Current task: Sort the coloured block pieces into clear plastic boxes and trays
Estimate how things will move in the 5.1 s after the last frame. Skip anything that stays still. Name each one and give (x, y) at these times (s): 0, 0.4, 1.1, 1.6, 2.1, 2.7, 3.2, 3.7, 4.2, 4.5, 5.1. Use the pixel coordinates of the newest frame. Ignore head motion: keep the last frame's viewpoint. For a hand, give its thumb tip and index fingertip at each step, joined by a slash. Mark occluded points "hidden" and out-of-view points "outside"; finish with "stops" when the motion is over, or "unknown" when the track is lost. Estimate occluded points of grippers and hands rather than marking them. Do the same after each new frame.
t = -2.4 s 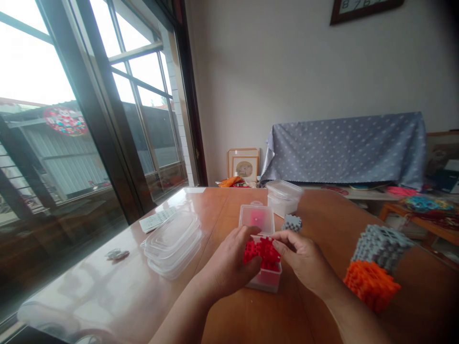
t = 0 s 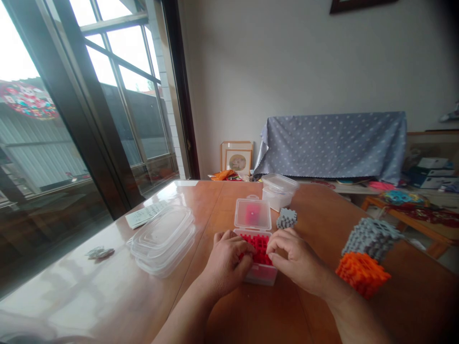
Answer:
clear plastic box with hinged lid: (259, 267) (259, 267) (259, 267) (259, 267) (259, 267) (259, 267) (252, 268) (255, 278) (269, 325) (266, 339) (266, 339)
stack of red waffle blocks: (258, 250) (259, 251) (257, 249) (257, 250) (247, 248) (247, 248) (247, 248) (247, 248) (247, 248) (247, 248) hidden
red waffle block piece: hidden hidden hidden hidden (226, 257) (226, 257) (222, 255) (223, 262) (224, 287) (223, 286) (227, 291)
red waffle block piece: hidden hidden hidden hidden hidden (221, 261) (222, 262) (222, 271) (223, 300) stops
red waffle block piece: hidden hidden hidden hidden hidden (221, 266) (223, 267) (223, 275) (224, 303) stops
left hand: (248, 257)/(257, 261) (248, 257)/(259, 262) (245, 255)/(253, 255) (246, 257)/(255, 258) (227, 231)/(231, 235) (215, 232)/(220, 230) (219, 266)/(221, 242) (219, 283)/(222, 262) (220, 324)/(221, 284) (216, 316)/(218, 293) (220, 318)/(220, 274)
right hand: (275, 254)/(272, 259) (273, 251)/(272, 258) (272, 250)/(274, 259) (275, 248)/(275, 259) (278, 235)/(276, 242) (274, 242)/(274, 233) (278, 277)/(278, 256) (281, 279)/(274, 275) (302, 321)/(294, 298) (317, 314)/(309, 289) (268, 306)/(253, 277)

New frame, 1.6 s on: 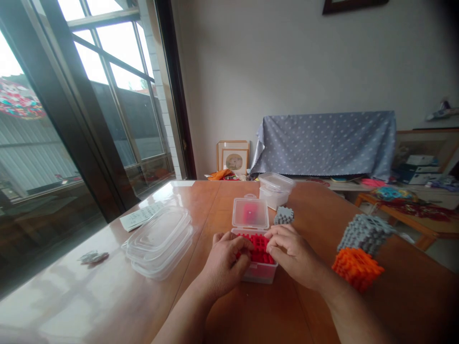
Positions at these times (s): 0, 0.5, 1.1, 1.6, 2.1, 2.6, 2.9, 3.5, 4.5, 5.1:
clear plastic box with hinged lid: (258, 265) (258, 265) (258, 265) (251, 265) (254, 277) (270, 333) outside stops
stack of red waffle blocks: (255, 248) (245, 247) (245, 247) (245, 247) (245, 247) (245, 247) (245, 247) hidden hidden hidden
red waffle block piece: hidden (224, 257) (224, 257) (221, 255) (221, 262) (222, 287) (221, 286) (226, 291) (252, 272) (250, 273)
red waffle block piece: hidden hidden (219, 261) (220, 262) (221, 271) (222, 300) stops
red waffle block piece: hidden hidden (219, 266) (221, 267) (222, 275) (223, 306) (223, 307) (220, 329) stops
left hand: (244, 256)/(254, 257) (225, 231)/(229, 235) (213, 232)/(218, 230) (218, 266)/(219, 242) (218, 283)/(220, 262) (220, 324)/(220, 284) (215, 316)/(217, 293) (219, 318)/(219, 274) (213, 305)/(218, 278) (213, 303)/(218, 289)
right hand: (273, 246)/(273, 257) (276, 233)/(274, 240) (272, 241)/(271, 232) (276, 275)/(276, 254) (279, 277)/(272, 273) (300, 317)/(292, 295) (315, 309)/(307, 285) (268, 304)/(252, 276) (263, 286)/(256, 288) (258, 290)/(252, 299)

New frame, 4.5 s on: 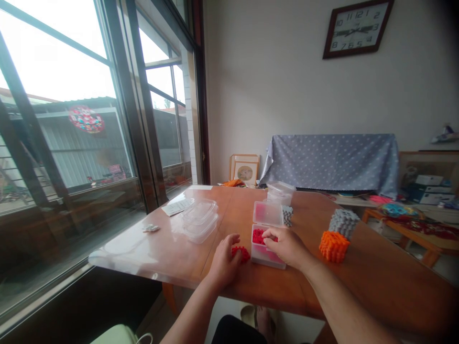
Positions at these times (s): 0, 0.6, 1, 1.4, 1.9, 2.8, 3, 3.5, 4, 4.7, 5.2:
red waffle block piece: (241, 252) (241, 252) (241, 252) (241, 252) (240, 252) (237, 247) (236, 243) (248, 235) (260, 235) (261, 236) hidden
red waffle block piece: (242, 257) (242, 257) (242, 257) (242, 257) (242, 257) (242, 257) (242, 257) (242, 257) (242, 257) (241, 253) (238, 242)
left hand: (236, 253)/(239, 238) (236, 252)/(239, 246) (235, 253)/(239, 247) (238, 260)/(240, 246) (236, 262)/(239, 247) (234, 255)/(235, 239) (235, 251)/(233, 235) (247, 245)/(246, 225) (237, 247)/(236, 231) (241, 262)/(241, 244) (237, 251)/(236, 234)
right hand: (267, 239)/(263, 242) (265, 240)/(261, 247) (266, 238)/(263, 246) (277, 228)/(269, 228) (282, 225)/(275, 222) (281, 230)/(277, 236) (280, 229)/(275, 232) (255, 228)/(249, 227) (269, 233)/(266, 231) (268, 237)/(265, 243) (272, 229)/(267, 234)

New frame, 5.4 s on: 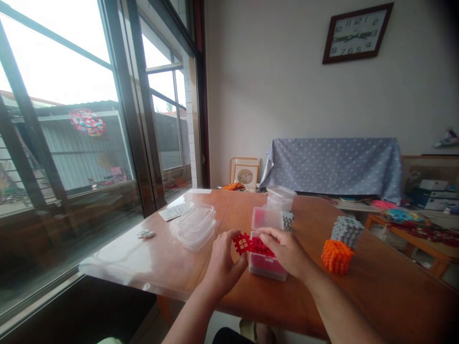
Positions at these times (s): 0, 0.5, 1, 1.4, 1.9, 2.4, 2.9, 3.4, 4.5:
red waffle block piece: (242, 244) (260, 241) (260, 245) (258, 244) (259, 243) (259, 243) hidden hidden hidden
left hand: (240, 254)/(239, 235) (248, 255)/(249, 232) (244, 260)/(246, 243) (246, 262)/(251, 244) (251, 261)/(256, 246) (252, 261)/(256, 243) stops
right hand: (263, 235)/(257, 234) (265, 236)/(265, 234) (269, 243)/(265, 240) (266, 247)/(263, 251) (266, 246)/(266, 254) (267, 244)/(265, 252) (282, 237)/(278, 244) (280, 246)/(277, 254) (277, 248)/(279, 254)

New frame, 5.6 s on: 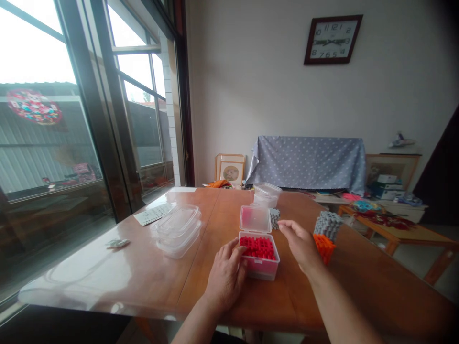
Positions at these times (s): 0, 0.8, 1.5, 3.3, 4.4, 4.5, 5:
clear plastic box with hinged lid: (259, 260) (258, 258) (258, 256) (256, 251) stops
left hand: (244, 263)/(248, 250) (242, 262)/(228, 235) (244, 263)/(244, 238) (242, 263)/(247, 245) stops
right hand: (281, 225)/(277, 224) (278, 215)/(272, 216) (272, 250)/(268, 244) (266, 259)/(264, 267) (266, 259)/(264, 266) (266, 259)/(263, 267) (278, 258)/(276, 261)

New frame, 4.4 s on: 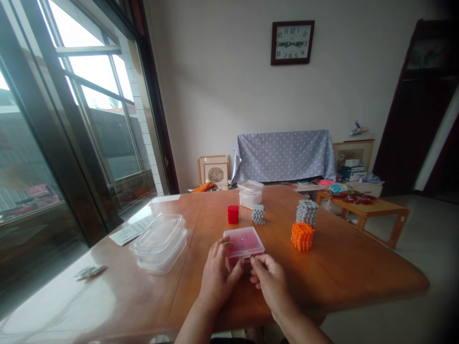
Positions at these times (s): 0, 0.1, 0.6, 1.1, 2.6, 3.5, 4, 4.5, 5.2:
clear plastic box with hinged lid: (243, 249) (243, 249) (244, 249) (244, 249) (246, 247) (265, 221) (270, 209) (275, 199) (272, 207)
left hand: (238, 261)/(235, 247) (237, 261)/(235, 248) (238, 259)/(235, 247) (238, 260)/(235, 248) (242, 260)/(230, 233) (260, 231)/(248, 212) unknown
right hand: (253, 257)/(252, 264) (253, 257)/(252, 265) (264, 254)/(263, 256) (259, 257)/(263, 248) (268, 248)/(263, 249) (293, 223)/(283, 219) (281, 232)/(277, 240) (281, 229)/(274, 230) (276, 216)/(262, 183)

